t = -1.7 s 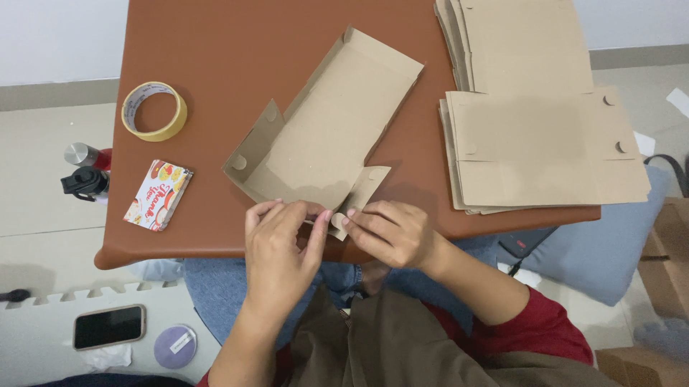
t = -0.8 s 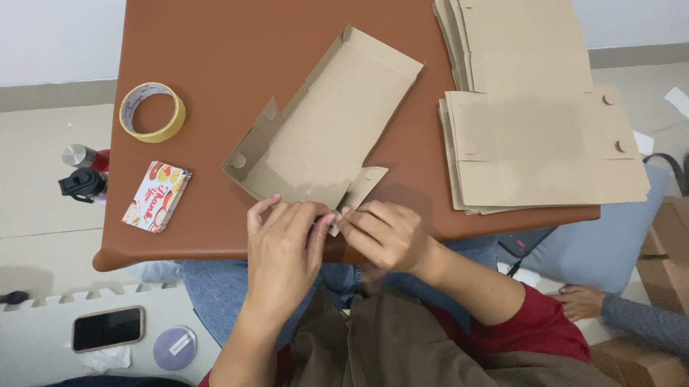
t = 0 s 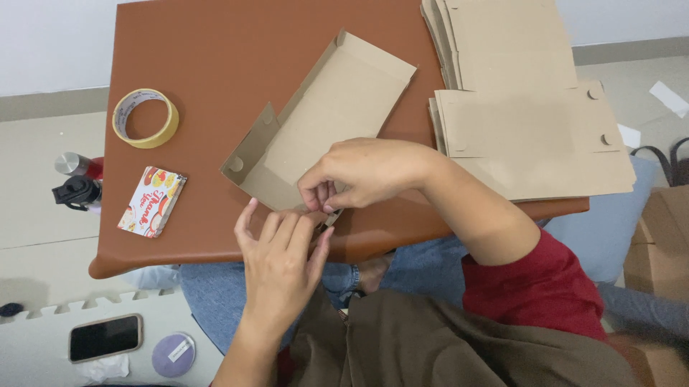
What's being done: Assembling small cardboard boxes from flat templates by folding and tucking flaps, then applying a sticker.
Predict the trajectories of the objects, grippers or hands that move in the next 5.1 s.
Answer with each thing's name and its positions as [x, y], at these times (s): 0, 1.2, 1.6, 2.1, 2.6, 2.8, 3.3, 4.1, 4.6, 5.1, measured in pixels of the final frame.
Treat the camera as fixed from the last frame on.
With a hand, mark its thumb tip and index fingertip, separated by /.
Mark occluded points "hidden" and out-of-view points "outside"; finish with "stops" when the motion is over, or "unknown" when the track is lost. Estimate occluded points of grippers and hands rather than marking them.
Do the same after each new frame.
brown cardboard box: [318, 131] [310, 137] [319, 135] [320, 142] [336, 149] [337, 151] [342, 144] [335, 135] [335, 133] [329, 136]
left hand: [326, 225]/[319, 224] [283, 223]/[283, 213] [322, 208]/[334, 194] [323, 204]/[331, 202] [327, 208]/[334, 214] [328, 213]/[333, 220] [330, 204]/[331, 213] [331, 210]/[336, 209] [332, 204]/[329, 199] [329, 201]/[327, 194]
right hand: [330, 206]/[323, 213] [380, 164]/[361, 156] [370, 157]/[371, 156] [340, 187]/[345, 186] [343, 192]/[350, 192] [344, 197]/[351, 197] [341, 200]/[345, 205] [338, 192]/[331, 198] [337, 185]/[328, 193] [339, 188]/[324, 185]

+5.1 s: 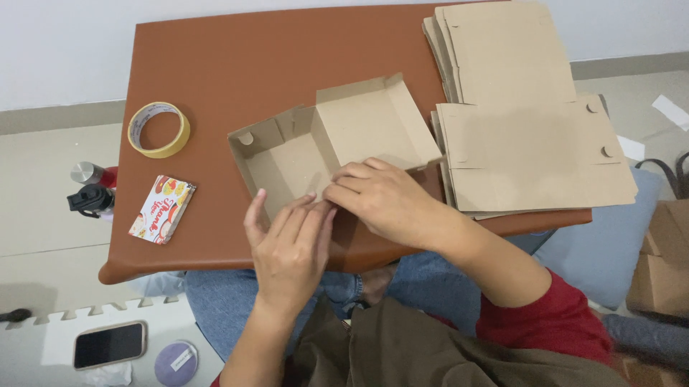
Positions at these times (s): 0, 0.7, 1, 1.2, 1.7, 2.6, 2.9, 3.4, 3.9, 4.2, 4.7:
brown cardboard box: [332, 148] [323, 142] [332, 143] [337, 153] [333, 165] [332, 165] [329, 167] [330, 166] [323, 169] stops
left hand: [331, 211]/[329, 204] [336, 247]/[343, 233] [314, 214]/[328, 192] [318, 201]/[319, 197] [343, 209]/[343, 210] [348, 211]/[349, 213] [353, 213]/[353, 217] [354, 221]/[353, 212] [338, 222]/[342, 213] [349, 226]/[343, 212] [353, 211]/[348, 206]
right hand: [341, 198]/[327, 196] [350, 259]/[339, 217] [369, 224]/[367, 220] [383, 224]/[379, 225] [360, 225]/[361, 224] [364, 216]/[369, 230] [361, 218]/[366, 236] [365, 214]/[367, 229] [356, 200]/[348, 193] [352, 203]/[347, 200] [359, 212]/[357, 210]

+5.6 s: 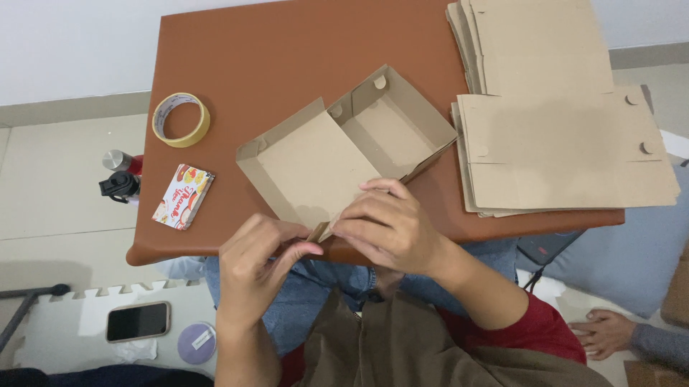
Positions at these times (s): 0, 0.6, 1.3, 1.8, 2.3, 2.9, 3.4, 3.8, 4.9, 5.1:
brown cardboard box: [344, 151] [345, 150] [349, 150] [346, 149] [345, 142] [340, 152] [348, 170] [364, 152] [411, 123] [412, 121]
left hand: [321, 247]/[310, 238] [327, 246]/[316, 233] [330, 248]/[325, 235] [330, 245]/[321, 237] [322, 242]/[314, 244] [326, 241]/[311, 244] [348, 310]/[362, 294] outside [372, 188]/[395, 168] [426, 197]/[428, 183]
right hand: [337, 227]/[337, 229] [330, 246]/[332, 251] [328, 241]/[329, 244] [334, 236]/[330, 224] [327, 220]/[314, 228] [329, 251]/[330, 238] [393, 237]/[374, 254] [436, 204]/[414, 226] [534, 162]/[494, 113] [518, 175]/[500, 154]

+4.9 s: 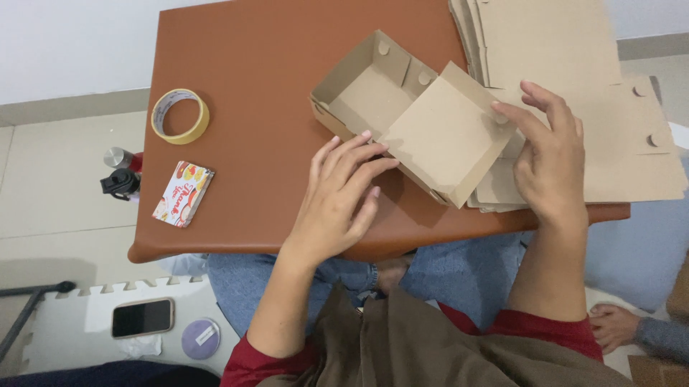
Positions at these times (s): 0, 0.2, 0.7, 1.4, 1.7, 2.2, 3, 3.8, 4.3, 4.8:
brown cardboard box: [411, 118] [411, 117] [409, 119] [407, 122] [406, 121] [396, 123] [382, 129] [357, 108] stops
left hand: [371, 186]/[395, 165] [427, 194]/[429, 180] [440, 207]/[437, 206] [440, 205]/[432, 216] [438, 204]/[432, 216] [435, 197]/[440, 204] [349, 200]/[329, 166] [344, 192]/[345, 185] [170, 218]/[131, 201] [175, 235]/[159, 203]
right hand: [538, 157]/[496, 107] [521, 171]/[502, 149] [449, 198]/[455, 197] [452, 196]/[448, 194] [452, 202]/[451, 205] [439, 197]/[441, 196] [477, 153]/[467, 154] [381, 196]/[384, 191] [203, 242]/[189, 216] [231, 221]/[216, 195]

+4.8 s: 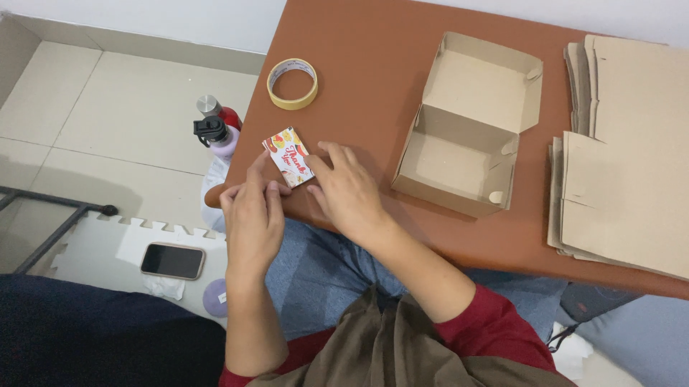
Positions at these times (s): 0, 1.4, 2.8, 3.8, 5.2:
brown cardboard box: [469, 125] [469, 125] [469, 125] [467, 130] [477, 169]
stack of thank-you cards: [290, 157] [390, 173] [292, 168] stops
single thank-you card: hidden hidden [437, 154] [455, 164] hidden
left hand: [272, 187]/[269, 153] [363, 158]/[371, 129] [442, 115]/[432, 112] [408, 117]/[408, 102] [414, 205]/[424, 185]
right hand: [313, 190]/[309, 162] [445, 195]/[435, 183] [457, 167]/[455, 164] [534, 137]/[541, 107] [530, 221]/[535, 196]

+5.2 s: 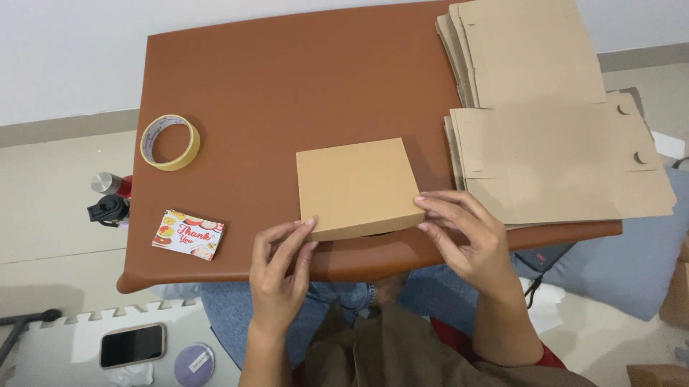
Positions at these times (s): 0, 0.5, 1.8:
brown cardboard box: [358, 187] [357, 190] [214, 60]
left hand: [309, 241]/[308, 222] [317, 242]/[307, 224] [176, 94]/[174, 84]
right hand: [424, 223]/[417, 200] [418, 227]/[417, 206] [269, 70]/[263, 72]

